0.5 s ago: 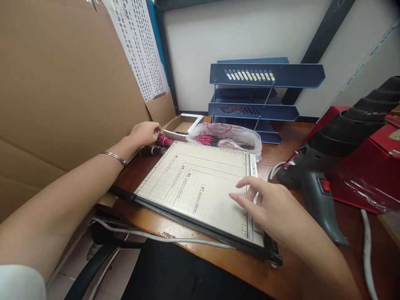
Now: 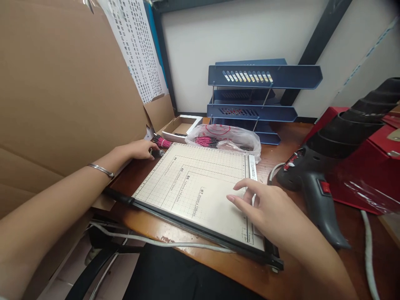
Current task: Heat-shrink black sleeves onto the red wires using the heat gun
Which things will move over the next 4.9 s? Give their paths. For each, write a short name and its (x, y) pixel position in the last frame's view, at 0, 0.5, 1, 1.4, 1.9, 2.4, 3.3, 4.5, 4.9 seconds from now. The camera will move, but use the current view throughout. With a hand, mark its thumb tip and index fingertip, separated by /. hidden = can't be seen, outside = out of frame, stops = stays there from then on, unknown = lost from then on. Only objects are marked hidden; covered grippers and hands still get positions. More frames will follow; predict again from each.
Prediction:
large bundle of black wires: (156, 153) (175, 146) (241, 159) (234, 143) (226, 146) (246, 159) (250, 158) (254, 154) (254, 154)
white rubber band: hidden hidden hidden (242, 150) (241, 157) (240, 166) (235, 171) (240, 170) (233, 168)
left hand: (154, 158)/(159, 151) (175, 151)/(181, 147) (252, 185)/(247, 187) (234, 154)/(232, 160) (232, 150)/(236, 157) (253, 168)/(246, 181) (250, 174)/(242, 185) (249, 180)/(248, 184) (247, 176)/(247, 184)
right hand: (233, 195)/(235, 194) (229, 182)/(240, 157) (238, 190)/(233, 188) (225, 155)/(228, 163) (223, 158)/(228, 175) (239, 150)/(229, 151) (242, 144)/(233, 162) (246, 144)/(239, 167) (249, 142)/(241, 169)

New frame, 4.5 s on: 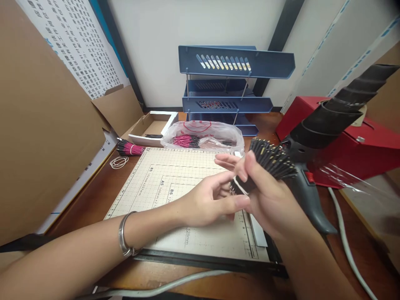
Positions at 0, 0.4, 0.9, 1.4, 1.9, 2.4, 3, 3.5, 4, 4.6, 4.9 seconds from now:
large bundle of black wires: (261, 167) (262, 167) (259, 168) (289, 163) (275, 166) (276, 166) (277, 169) (240, 176) (227, 172) (219, 168) (214, 188)
white rubber band: (241, 185) (231, 182) (226, 184) (246, 191) (137, 154) (119, 162) stops
left hand: (257, 202)/(247, 195) (251, 191)/(246, 194) (251, 193)/(243, 192) (247, 191)/(240, 197) (144, 150)/(139, 156) (124, 153)/(119, 157) (124, 157)/(119, 162) (152, 146)/(147, 153) (248, 188)/(242, 163) (206, 145)/(208, 156) (210, 153)/(208, 163)
right hand: (246, 152)/(237, 179) (250, 149)/(240, 181) (245, 154)/(237, 180) (296, 136)/(274, 170) (275, 138)/(261, 165) (272, 140)/(260, 164) (263, 147)/(257, 168) (215, 176)/(232, 193) (219, 185)/(219, 188) (211, 180)/(221, 182) (212, 200)/(232, 200)

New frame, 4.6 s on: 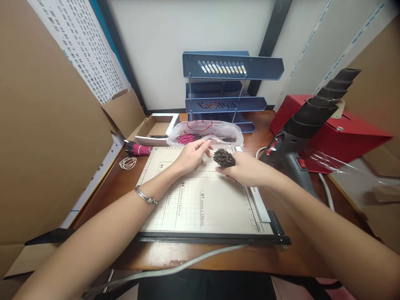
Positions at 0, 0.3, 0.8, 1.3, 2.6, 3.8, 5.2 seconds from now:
large bundle of black wires: (224, 159) (222, 176) (240, 148) (226, 147) (224, 169) (228, 178) (228, 177)
left hand: (211, 141)/(213, 151) (215, 147)/(214, 157) (231, 168)/(232, 157) (233, 168)/(240, 157) (223, 177)/(218, 179) (224, 184)/(220, 188) (221, 182)/(217, 185)
right hand: (218, 170)/(227, 172) (221, 187)/(239, 185) (225, 137)/(222, 144) (210, 141)/(208, 146) (270, 128)/(265, 130) (246, 148)/(247, 147) (246, 150)/(245, 149)

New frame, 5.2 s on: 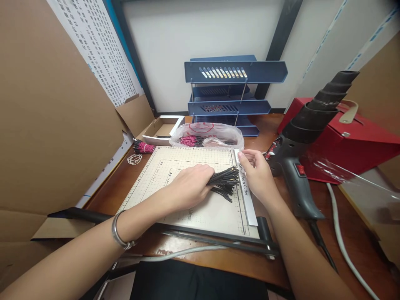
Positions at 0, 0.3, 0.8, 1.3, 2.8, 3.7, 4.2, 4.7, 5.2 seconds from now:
large bundle of black wires: (220, 178) (219, 175) (219, 172) (216, 167) (218, 129) (223, 139) (223, 142) stops
left hand: (213, 182)/(209, 185) (213, 180)/(209, 184) (213, 177)/(207, 181) (212, 173)/(207, 178) (225, 138)/(223, 134) (222, 145)/(221, 141) (221, 148)/(219, 145) unknown
right hand: (238, 152)/(241, 152) (239, 151)/(241, 153) (240, 152)/(241, 152) (239, 151)/(240, 153) (242, 150)/(242, 152) (240, 151)/(240, 153) (238, 153)/(239, 153) (238, 154)/(240, 153) (227, 184)/(227, 185)

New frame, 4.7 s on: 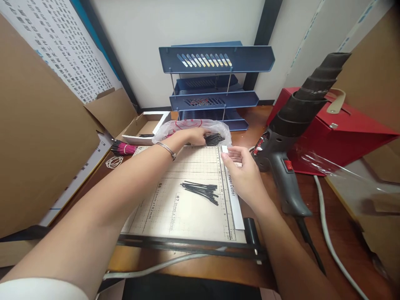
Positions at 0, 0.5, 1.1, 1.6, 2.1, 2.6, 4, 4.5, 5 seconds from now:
small bunch of black wires: (201, 191) (205, 194) (202, 196) (202, 198) (203, 195) (208, 194) (218, 196) (218, 197) (221, 198)
pair of thin black wires: hidden hidden (202, 186) (203, 155) (208, 138) hidden hidden hidden hidden
right hand: (223, 153)/(227, 150) (213, 186)/(213, 187) (214, 186)/(216, 191) (218, 156)/(217, 161) (208, 135)/(211, 134) (226, 193)/(220, 180) (231, 200)/(223, 188) (231, 200)/(223, 196) (230, 200)/(222, 197)

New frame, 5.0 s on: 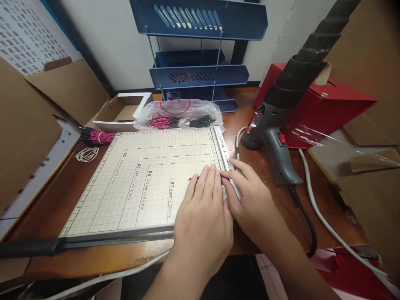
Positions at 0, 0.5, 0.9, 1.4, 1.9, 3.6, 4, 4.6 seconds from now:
small bunch of black wires: (219, 178) (222, 179) (217, 179) (216, 179) (216, 178) (204, 180) (201, 181) (205, 181)
left hand: (225, 200)/(221, 173) (225, 201)/(220, 171) (225, 203)/(219, 175) (233, 204)/(223, 175) (226, 205)/(221, 173) (236, 208)/(227, 177) (237, 210)/(229, 177) (207, 208)/(206, 178)
right hand: (228, 179)/(219, 178) (231, 185)/(221, 174) (230, 182)/(223, 167) (237, 185)/(228, 165) (228, 185)/(226, 161) unknown

